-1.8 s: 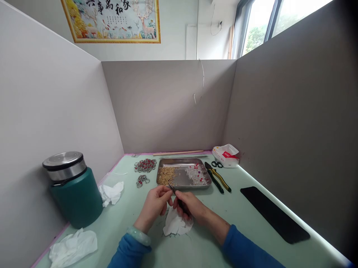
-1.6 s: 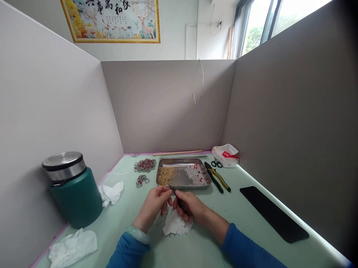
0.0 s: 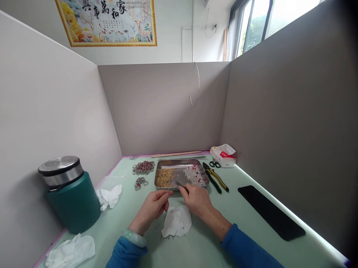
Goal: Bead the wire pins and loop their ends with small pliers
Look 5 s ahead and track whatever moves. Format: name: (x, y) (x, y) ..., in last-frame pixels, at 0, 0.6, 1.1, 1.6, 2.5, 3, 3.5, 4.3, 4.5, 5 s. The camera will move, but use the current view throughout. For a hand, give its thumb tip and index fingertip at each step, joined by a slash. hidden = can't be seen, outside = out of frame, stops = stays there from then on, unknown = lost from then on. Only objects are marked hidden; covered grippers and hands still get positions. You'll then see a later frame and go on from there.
small black-handled pliers: (183, 188) (185, 182) (188, 184) (187, 186) (189, 182) (186, 184) (188, 184) (187, 186) (188, 186) (185, 188)
left hand: (171, 193)/(175, 195) (169, 191)/(171, 190) (170, 193)/(174, 192) (172, 194)/(175, 189) (172, 192)/(175, 194) (170, 196)/(175, 185) (172, 195)/(174, 187) (169, 193)/(173, 189) (171, 193)/(173, 188) (171, 192)/(173, 184)
right hand: (180, 187)/(185, 196) (185, 181)/(187, 195) (188, 178)/(187, 193) (187, 180)/(185, 196) (190, 176)/(187, 191) (183, 183)/(187, 196) (187, 179)/(187, 193) (184, 184)/(188, 194) (187, 180)/(186, 196) (182, 187)/(186, 197)

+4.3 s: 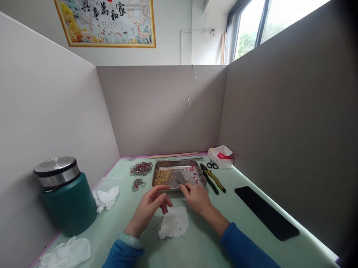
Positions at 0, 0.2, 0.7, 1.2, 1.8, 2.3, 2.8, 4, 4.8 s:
left hand: (166, 194)/(170, 190) (168, 194)/(170, 189) (168, 193)/(171, 185) (170, 196)/(173, 195) (168, 195)/(171, 187) (169, 196)/(169, 189) (171, 200)/(169, 184) stops
right hand: (181, 185)/(185, 195) (184, 181)/(183, 197) (180, 188)/(183, 198) (182, 183)/(181, 200) (181, 187)/(186, 196) (182, 183)/(181, 200) (181, 184)/(184, 197) (182, 184)/(181, 200) (181, 186)/(182, 202)

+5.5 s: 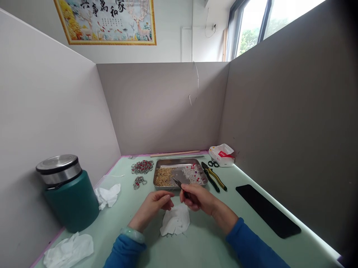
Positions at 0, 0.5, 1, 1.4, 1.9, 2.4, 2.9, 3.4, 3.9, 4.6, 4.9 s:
left hand: (172, 195)/(176, 196) (173, 196)/(177, 194) (170, 193)/(171, 183) (170, 193)/(175, 188) (174, 196)/(178, 196) (175, 197)/(178, 197) (174, 196)/(178, 198) (173, 194)/(177, 199) (174, 197)/(178, 200) (174, 196)/(176, 196) (171, 197)/(172, 183)

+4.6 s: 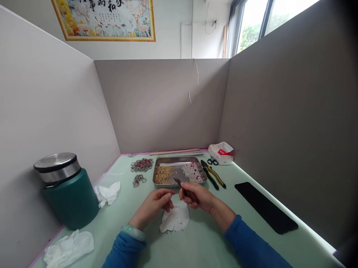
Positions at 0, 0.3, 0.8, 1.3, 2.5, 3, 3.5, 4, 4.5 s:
left hand: (173, 194)/(176, 193) (171, 194)/(172, 181) (171, 193)/(171, 181) (173, 196)/(172, 184) (172, 197)/(172, 185) (173, 198)/(172, 185) (172, 197)/(171, 180) (172, 195)/(170, 178) (171, 194)/(168, 178)
right hand: (182, 183)/(182, 199) (180, 186)/(185, 195) (181, 185)/(186, 196) (182, 184)/(183, 199) (183, 183)/(187, 196) (183, 183)/(184, 197) (182, 185)/(188, 194) stops

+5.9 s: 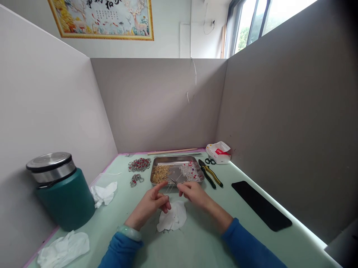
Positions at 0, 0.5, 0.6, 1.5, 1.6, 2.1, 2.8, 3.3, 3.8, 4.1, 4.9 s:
small black-handled pliers: (179, 185) (179, 184) (179, 184) (181, 187) (182, 189) (179, 188) (181, 184) (183, 191) (181, 185) (183, 188) (176, 192)
bunch of thin wire pins: (169, 190) (168, 189) (168, 190) (171, 192) (170, 191) (168, 191) (169, 191) (170, 192) (170, 192) (170, 192) (161, 185)
left hand: (170, 195)/(168, 182) (168, 193)/(167, 177) (168, 194)/(166, 177) (171, 195)/(173, 197) (171, 195)/(173, 195) (167, 194)/(167, 181) (168, 193)/(172, 195) (169, 195)/(173, 196) (171, 199)/(173, 187) (171, 194)/(175, 195) (161, 186)/(164, 184)
right hand: (179, 184)/(182, 197) (178, 184)/(186, 195) (178, 184)/(185, 194) (181, 182)/(182, 197) (181, 182)/(181, 199) (178, 188)/(184, 196) (179, 185)/(185, 195) (182, 184)/(183, 201) (179, 184)/(183, 193) (183, 181)/(183, 198) (177, 192)/(183, 197)

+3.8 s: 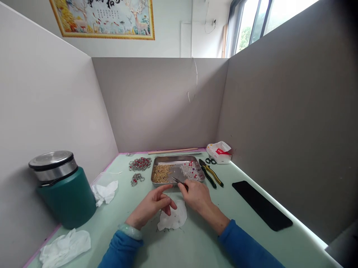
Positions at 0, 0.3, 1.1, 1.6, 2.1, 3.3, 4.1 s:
small black-handled pliers: (182, 184) (184, 187) (176, 192) (175, 200) (180, 201) stops
bunch of thin wire pins: (171, 191) (171, 191) (162, 185) (160, 184) (163, 185) (168, 190) (169, 191)
black smartphone: (262, 205) (262, 205) (262, 205) (262, 205) (262, 205) (244, 194) (246, 194)
left hand: (171, 198)/(174, 186) (171, 193)/(175, 194) (162, 185)/(165, 184) (162, 186)/(163, 187) (166, 188)/(166, 190) (170, 191)/(169, 193) (172, 192)/(171, 196)
right hand: (180, 184)/(184, 192) (183, 181)/(183, 197) (178, 191)/(183, 197) (175, 203)/(180, 198) (207, 190)/(210, 187) (235, 190)/(242, 183) (259, 199)/(244, 193)

